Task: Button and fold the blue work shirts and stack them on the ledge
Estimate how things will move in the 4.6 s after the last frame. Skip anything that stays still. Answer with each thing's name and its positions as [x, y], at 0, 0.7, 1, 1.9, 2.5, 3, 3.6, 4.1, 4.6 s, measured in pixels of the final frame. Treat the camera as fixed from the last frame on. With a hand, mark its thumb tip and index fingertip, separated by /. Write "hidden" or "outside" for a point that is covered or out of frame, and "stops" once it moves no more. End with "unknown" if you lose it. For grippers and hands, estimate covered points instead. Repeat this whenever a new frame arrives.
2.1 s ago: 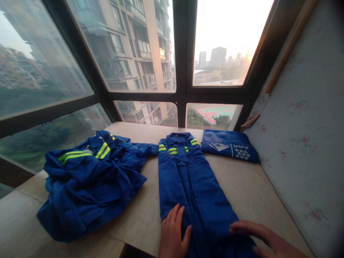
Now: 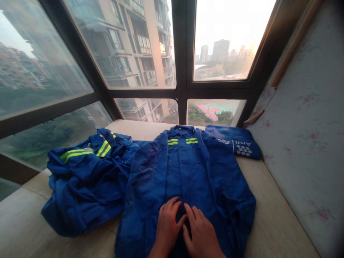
blue work shirt with reflective stripes: [185, 188] [186, 190] [186, 191] [188, 195] [182, 182] [183, 181] [184, 184] stops
left hand: [184, 213]/[182, 203] [184, 228]/[188, 212] [187, 230]/[190, 210] [175, 241]/[184, 220] [182, 150]/[181, 143] [183, 150]/[182, 144] [178, 153]/[181, 149] stops
right hand: [188, 228]/[183, 207] [195, 238]/[190, 219] [197, 242]/[190, 221] [272, 190]/[266, 184] [183, 145]/[185, 142] [188, 139]/[189, 141] [186, 142]/[188, 140] [182, 144]/[183, 143] [184, 139]/[185, 143]

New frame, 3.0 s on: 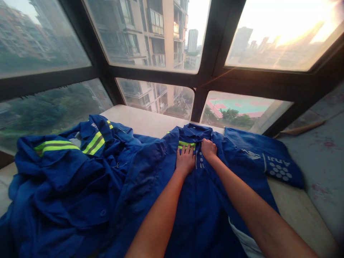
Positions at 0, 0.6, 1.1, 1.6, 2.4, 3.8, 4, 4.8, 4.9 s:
blue work shirt with reflective stripes: [191, 195] [191, 198] [191, 198] [190, 201] [193, 204] hidden [73, 165] [84, 172] [84, 172]
left hand: [195, 155]/[194, 147] [189, 159]/[193, 153] [192, 163]/[191, 152] [189, 161]/[193, 154] [128, 129]/[127, 123] unknown
right hand: [203, 142]/[203, 144] [199, 144]/[201, 142] [194, 148]/[195, 146] [197, 141]/[197, 145] [263, 134]/[262, 122] [268, 223]/[259, 211] [265, 224]/[256, 213] [260, 222]/[252, 213] [259, 220]/[252, 213]

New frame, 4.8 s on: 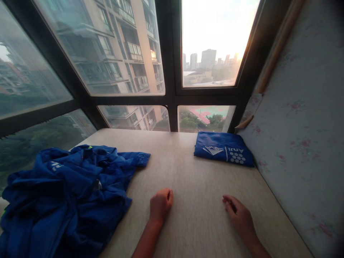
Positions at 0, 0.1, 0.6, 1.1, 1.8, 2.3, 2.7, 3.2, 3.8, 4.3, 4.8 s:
blue work shirt with reflective stripes: [224, 149] [224, 149] [223, 149] [223, 151] [221, 176] [218, 193] [206, 205] [207, 208] [207, 201] [207, 200] [199, 193]
left hand: [171, 192]/[169, 201] [170, 192]/[169, 200] [170, 192]/[169, 201] [169, 193]/[169, 201] [170, 192]/[169, 200] [162, 188]/[166, 194] [164, 189]/[167, 195] [165, 189]/[168, 194] [165, 189]/[167, 195] [165, 188]/[168, 194] [199, 211]/[191, 199]
right hand: [227, 203]/[223, 199] [226, 202]/[223, 198] [228, 164]/[223, 157] [226, 164]/[222, 159] [229, 189]/[220, 184] [220, 147]/[214, 147] [215, 153]/[210, 150] [236, 174]/[228, 161] [222, 136]/[222, 131] [219, 166]/[224, 159] [194, 179]/[199, 169]

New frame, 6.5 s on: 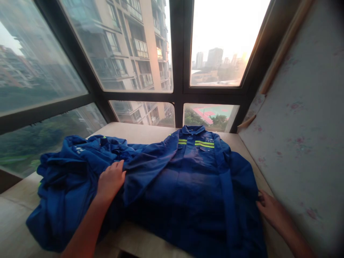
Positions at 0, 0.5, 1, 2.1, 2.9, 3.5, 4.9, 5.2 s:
blue work shirt with reflective stripes: [196, 190] [195, 193] [190, 194] [194, 191] [196, 190] [197, 186] stops
left hand: [125, 169]/[124, 161] [166, 210]/[171, 211] [170, 234]/[171, 228] [181, 249]/[193, 241] [191, 189]/[193, 179] [195, 150]/[195, 145] [191, 148]/[192, 148] [192, 145]/[189, 144]
right hand: [257, 198]/[255, 189] [167, 249]/[168, 232] [186, 226]/[181, 216] [194, 199]/[188, 189] [192, 154]/[195, 153] [197, 144]/[197, 146] [196, 145]/[193, 146] [195, 145]/[191, 142]

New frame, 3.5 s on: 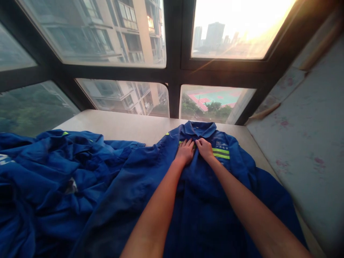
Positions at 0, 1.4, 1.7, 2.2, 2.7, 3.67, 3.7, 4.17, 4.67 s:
blue work shirt with reflective stripes: [196, 195] [195, 194] [195, 192] [195, 193] [191, 199] [191, 221] [191, 221] [193, 220] [195, 213]
left hand: [195, 149]/[195, 141] [189, 147]/[191, 145] [191, 142]/[187, 140] [189, 145]/[188, 145] [182, 204]/[184, 209] [181, 240]/[186, 244] [182, 240]/[186, 245] [182, 237]/[187, 245] outside
right hand: [197, 141]/[196, 143] [196, 143]/[192, 143] [194, 142]/[189, 137] [194, 143]/[189, 138] [195, 143]/[190, 138] [183, 223]/[186, 225] [183, 224]/[188, 229] [184, 220]/[189, 231] [192, 171]/[192, 177]

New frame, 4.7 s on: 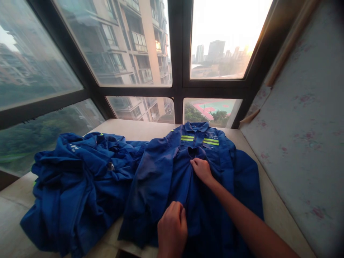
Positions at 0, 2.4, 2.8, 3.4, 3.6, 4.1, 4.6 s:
blue work shirt with reflective stripes: [193, 186] [188, 185] [193, 181] [185, 176] [181, 175] hidden hidden
right hand: [192, 159]/[192, 165] [230, 160]/[228, 150] [266, 154]/[264, 145] [196, 169]/[193, 165] [185, 177]/[179, 175] [220, 188]/[216, 184] [218, 189]/[214, 186]

